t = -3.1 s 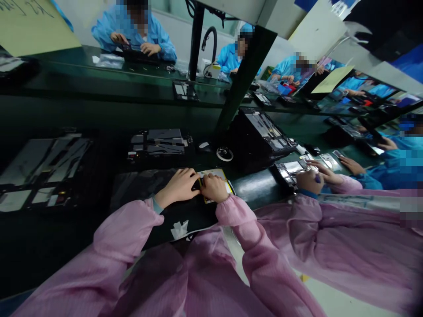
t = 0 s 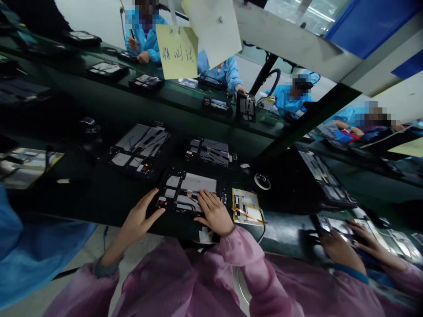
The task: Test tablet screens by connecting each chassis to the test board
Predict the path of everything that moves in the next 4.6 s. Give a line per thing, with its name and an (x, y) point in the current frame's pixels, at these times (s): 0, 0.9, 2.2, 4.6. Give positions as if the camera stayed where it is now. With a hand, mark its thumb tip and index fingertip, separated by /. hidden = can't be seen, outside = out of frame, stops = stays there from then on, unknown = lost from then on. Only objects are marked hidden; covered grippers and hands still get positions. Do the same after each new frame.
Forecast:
black tablet screen chassis: (192, 194) (199, 180) (211, 149) (212, 156)
black tablet screen chassis: (137, 148) (137, 148) (137, 148) (207, 200)
left hand: (162, 206)/(158, 189) (170, 174)/(174, 170) (199, 159)/(196, 149) (167, 202)/(180, 199)
right hand: (194, 218)/(195, 197) (217, 198)/(210, 187) (235, 161)/(237, 153) unknown

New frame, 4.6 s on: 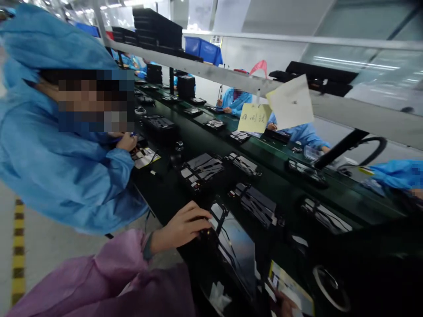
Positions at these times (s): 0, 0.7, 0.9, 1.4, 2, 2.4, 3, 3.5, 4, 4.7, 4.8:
black tablet screen chassis: (235, 249) (226, 247) (230, 250) (221, 243) (218, 231) stops
yellow-edged test board: (291, 291) (291, 291) (291, 291) (291, 291) (298, 311) outside outside (300, 312) (298, 312) (296, 311) (296, 310)
left hand: (200, 224)/(211, 229) (216, 207)/(215, 203) (209, 222)/(211, 204) (190, 241)/(199, 220) (248, 268)/(251, 268) outside (273, 289)/(277, 292) (265, 284)/(268, 290) (256, 278)/(260, 288) stops

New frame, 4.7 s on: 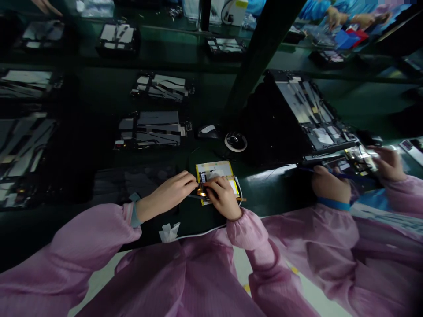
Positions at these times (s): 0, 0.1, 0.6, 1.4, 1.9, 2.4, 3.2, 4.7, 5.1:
left hand: (190, 190)/(195, 189) (190, 189)/(195, 190) (192, 188)/(195, 189) (207, 221)/(212, 221) (197, 210)/(200, 208) (185, 205)/(187, 207) (178, 208)/(181, 209) (186, 201)/(189, 201) (186, 201)/(188, 202)
right hand: (209, 188)/(202, 186) (208, 189)/(201, 186) (202, 191)/(199, 189) (236, 200)/(233, 198) (210, 207)/(208, 208) (206, 195)/(207, 175) (193, 189)/(188, 191) (194, 201)/(194, 207) (195, 202)/(194, 209)

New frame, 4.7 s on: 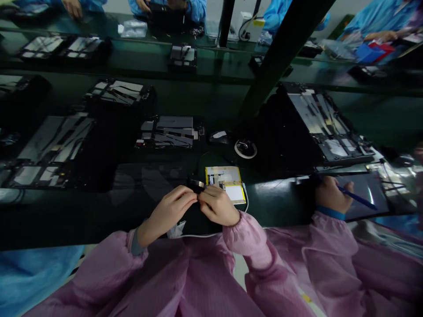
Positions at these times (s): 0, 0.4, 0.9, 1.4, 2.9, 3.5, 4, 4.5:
left hand: (194, 200)/(196, 200) (194, 200)/(196, 201) (195, 201)/(198, 200) (195, 201)/(197, 204) (135, 198)/(135, 186) (97, 197)/(103, 185) (101, 204)/(113, 189) (108, 190)/(121, 179)
right hand: (201, 201)/(200, 207) (202, 202)/(201, 209) (204, 203)/(201, 209) (198, 204)/(201, 206) (227, 182)/(223, 174) (212, 207)/(204, 196) (166, 193)/(157, 181) (157, 182)/(150, 174)

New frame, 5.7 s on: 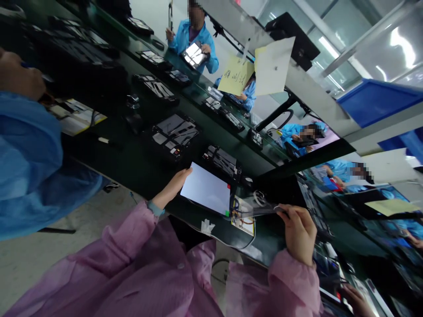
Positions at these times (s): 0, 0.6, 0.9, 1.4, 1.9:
right hand: (290, 209)/(290, 210) (239, 198)/(237, 190) (236, 225)/(233, 214) (237, 225)/(234, 217) (213, 215)/(211, 205)

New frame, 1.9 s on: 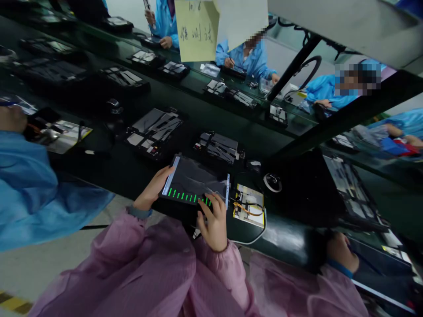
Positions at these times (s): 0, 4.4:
white cable: (252, 241) (239, 237)
left hand: (175, 167)/(179, 168) (173, 167)/(173, 161)
right hand: (202, 212)/(198, 201) (243, 187)/(238, 182)

